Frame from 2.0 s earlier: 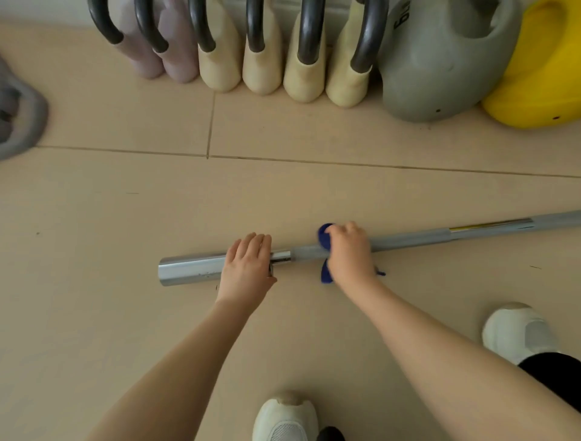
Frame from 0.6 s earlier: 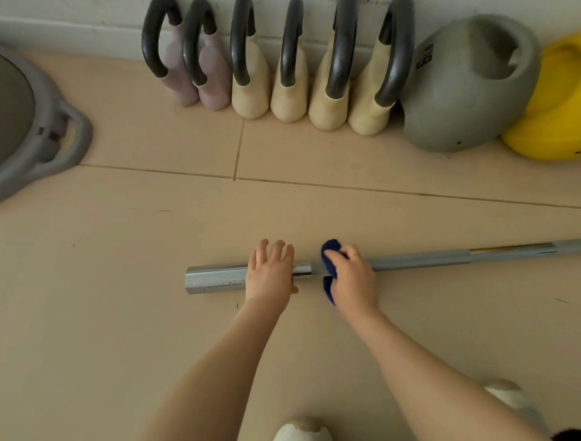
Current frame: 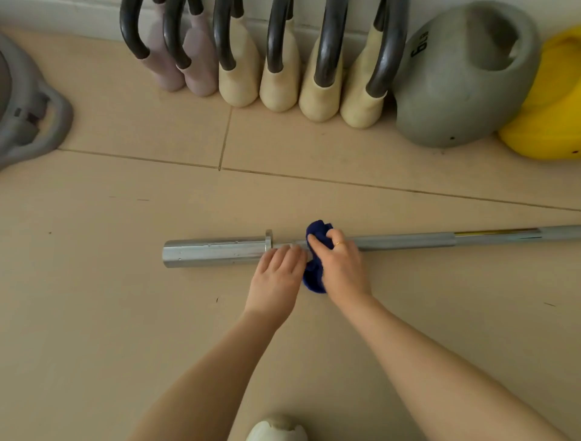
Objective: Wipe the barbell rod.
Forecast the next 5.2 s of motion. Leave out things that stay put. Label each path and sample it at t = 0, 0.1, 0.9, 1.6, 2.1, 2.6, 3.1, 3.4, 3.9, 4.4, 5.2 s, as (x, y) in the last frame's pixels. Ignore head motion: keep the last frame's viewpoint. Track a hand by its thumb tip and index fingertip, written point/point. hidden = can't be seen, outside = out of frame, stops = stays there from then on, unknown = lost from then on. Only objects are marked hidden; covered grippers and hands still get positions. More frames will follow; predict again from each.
blue cleaning cloth: (317, 255) (340, 256) (382, 238) (461, 245) (415, 241) (351, 236) (286, 254) (302, 270) (327, 264) (324, 283) (291, 286)
silver barbell rod: (436, 240) (440, 238) (460, 234) (460, 236) (465, 237) (440, 239) (419, 256) (419, 256) (430, 253) (443, 268) (412, 270)
left hand: (286, 277)/(299, 262) (284, 289)/(296, 264) (327, 271)/(336, 231) (312, 288)/(325, 247) (302, 256)/(312, 217) (270, 250)/(266, 221) (269, 297)/(271, 263) (264, 303)/(267, 263) (268, 293)/(270, 254) (280, 272)/(291, 240) (273, 280)/(276, 250)
right hand: (313, 251)/(312, 235) (357, 246)/(347, 224) (383, 247)/(372, 228) (478, 248)/(466, 226) (419, 247)/(409, 227) (354, 256)/(346, 231) (285, 272)/(277, 258) (312, 258)/(303, 246) (337, 257)/(328, 248) (330, 271)/(325, 264) (285, 272)/(279, 258)

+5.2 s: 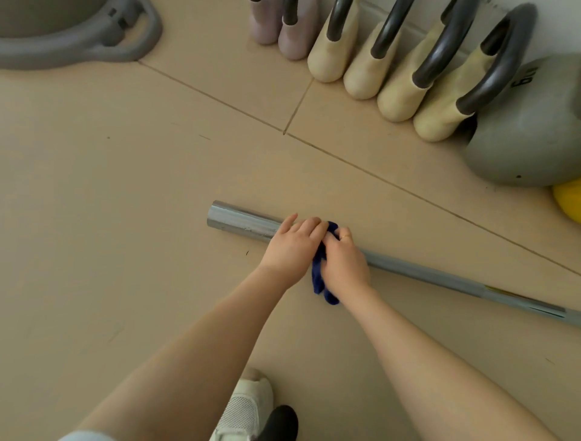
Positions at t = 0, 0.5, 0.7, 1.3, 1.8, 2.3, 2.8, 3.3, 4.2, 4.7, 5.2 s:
blue cleaning cloth: (323, 263) (326, 250) (306, 218) (263, 222) (215, 206) (234, 219) (225, 202) (271, 209) (278, 209) (281, 240) (269, 239)
silver barbell rod: (449, 282) (437, 270) (428, 268) (405, 261) (384, 254) (377, 252) (379, 243) (380, 229) (397, 238) (402, 257) (393, 265)
left hand: (307, 251)/(319, 225) (300, 240)/(308, 220) (229, 215)/(226, 195) (205, 207)/(210, 199) (192, 203)/(209, 194) (198, 207)/(206, 194) (200, 183)/(223, 187) (205, 179)/(222, 180) (204, 191)/(218, 194) (213, 194)/(216, 206) (214, 204)/(208, 223)
right hand: (323, 247)/(318, 233) (342, 236)/(329, 214) (308, 232)/(309, 202) (264, 222)/(264, 205) (221, 224)/(205, 195) (246, 215)/(236, 193) (219, 207)/(228, 183) (282, 229)/(277, 193) (289, 229)/(285, 199) (293, 212)/(290, 207) (277, 213)/(266, 211)

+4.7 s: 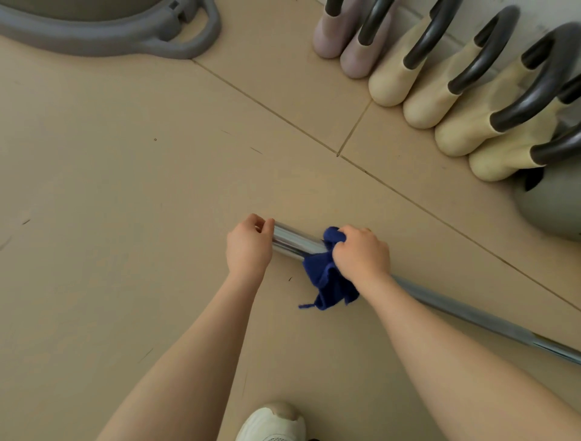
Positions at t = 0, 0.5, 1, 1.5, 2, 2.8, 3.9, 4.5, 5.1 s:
blue cleaning cloth: (330, 270) (317, 268) (322, 275) (326, 264) (385, 274) (396, 261) (460, 293) (536, 328) outside
silver barbell rod: (477, 316) (469, 324) (479, 334) (487, 325) (520, 330) (524, 318) (535, 316) (579, 338) (568, 334)
left hand: (267, 216)/(267, 228) (267, 226)/(258, 246) (266, 232)/(261, 244) (269, 216)/(266, 229) (316, 232)/(322, 214) (367, 271)/(378, 226) (363, 254)/(377, 218) (453, 306)/(483, 284) (457, 312)/(479, 282)
right hand: (348, 243)/(340, 236) (330, 242)/(314, 237) (333, 252)/(313, 245) (338, 294)/(330, 247) (407, 283)/(397, 248) (406, 278)/(402, 246) (466, 292)/(464, 270) (554, 321)/(548, 314) outside

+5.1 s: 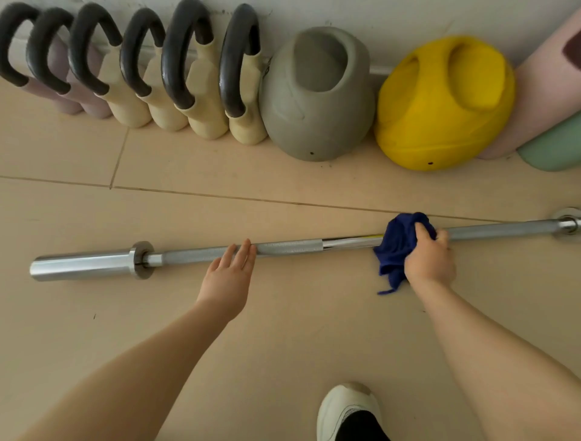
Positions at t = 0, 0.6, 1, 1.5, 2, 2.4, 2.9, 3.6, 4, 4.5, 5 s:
blue cleaning cloth: (400, 246) (319, 246) (293, 257) (242, 273) (250, 258) (197, 247) (205, 243) (143, 256) (164, 270) (169, 273) (152, 264)
silver barbell rod: (350, 244) (336, 237) (312, 238) (302, 241) (279, 242) (275, 241) (268, 241) (268, 242) (266, 249) (258, 259) (268, 246)
left hand: (238, 274)/(252, 237) (197, 269)/(197, 234) (147, 262)/(144, 237) (138, 273)/(148, 238) (139, 280)/(142, 249) (139, 290)/(142, 254) (141, 265)/(144, 237) (126, 276)/(127, 255) (124, 284)/(121, 268) (103, 286)/(121, 283) (106, 260)/(128, 245)
right hand: (412, 239)/(418, 225) (293, 255)/(305, 224) (289, 246)/(285, 229) (249, 249)/(246, 232) (239, 246)/(246, 226) (201, 269)/(196, 244) (200, 251)/(198, 239) (150, 273)/(138, 258) (152, 244)/(140, 241) (152, 253)/(134, 259) (164, 289)/(146, 271)

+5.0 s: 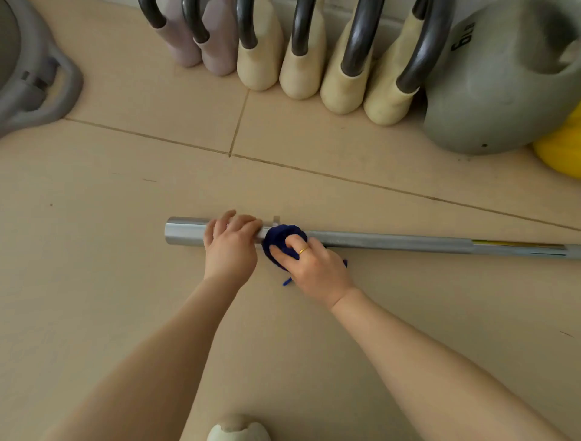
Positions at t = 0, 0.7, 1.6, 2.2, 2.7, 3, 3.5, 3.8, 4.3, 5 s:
blue cleaning cloth: (286, 246) (305, 231) (365, 247) (442, 249) (434, 231) (390, 241) (346, 239) (308, 260) (312, 268) (334, 277)
silver barbell rod: (431, 245) (439, 241) (456, 243) (471, 238) (469, 234) (469, 233) (446, 234) (439, 246) (446, 273) (448, 280)
left hand: (240, 236)/(256, 222) (272, 258)/(280, 233) (289, 264)/(301, 239) (302, 255)/(306, 211) (308, 249)/(301, 204) (303, 253)/(304, 205) (298, 227)/(286, 196) (289, 284)/(284, 251) (283, 287)/(292, 233) (284, 298)/(294, 253)
right hand: (298, 274)/(280, 253) (300, 251)/(294, 225) (369, 239)/(358, 227) (457, 240)/(450, 223) (429, 233)/(426, 225) (392, 229)/(385, 221) (358, 220)/(356, 216) (299, 250)/(296, 239) (315, 272)/(316, 266) (339, 294)/(336, 256)

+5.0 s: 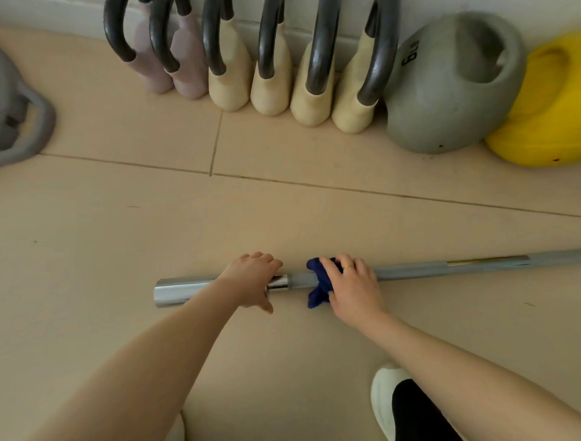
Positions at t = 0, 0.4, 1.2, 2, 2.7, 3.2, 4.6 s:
blue cleaning cloth: (321, 279) (298, 278) (354, 282) (414, 283) (416, 290) (406, 301) (308, 334)
silver barbell rod: (422, 270) (423, 269) (428, 275) (441, 275) (444, 276) (443, 285) (431, 308)
left hand: (276, 305)/(282, 261) (277, 304)/(281, 264) (277, 305)/(278, 273) (334, 279)/(352, 258) (330, 279)/(348, 261) (316, 325)/(330, 301) (265, 342)/(271, 294)
right hand: (327, 295)/(321, 259) (304, 281)/(298, 269) (352, 293)/(349, 277) (435, 284)/(422, 263) (419, 277)/(409, 266) (407, 285)/(396, 280) (308, 320)/(292, 310)

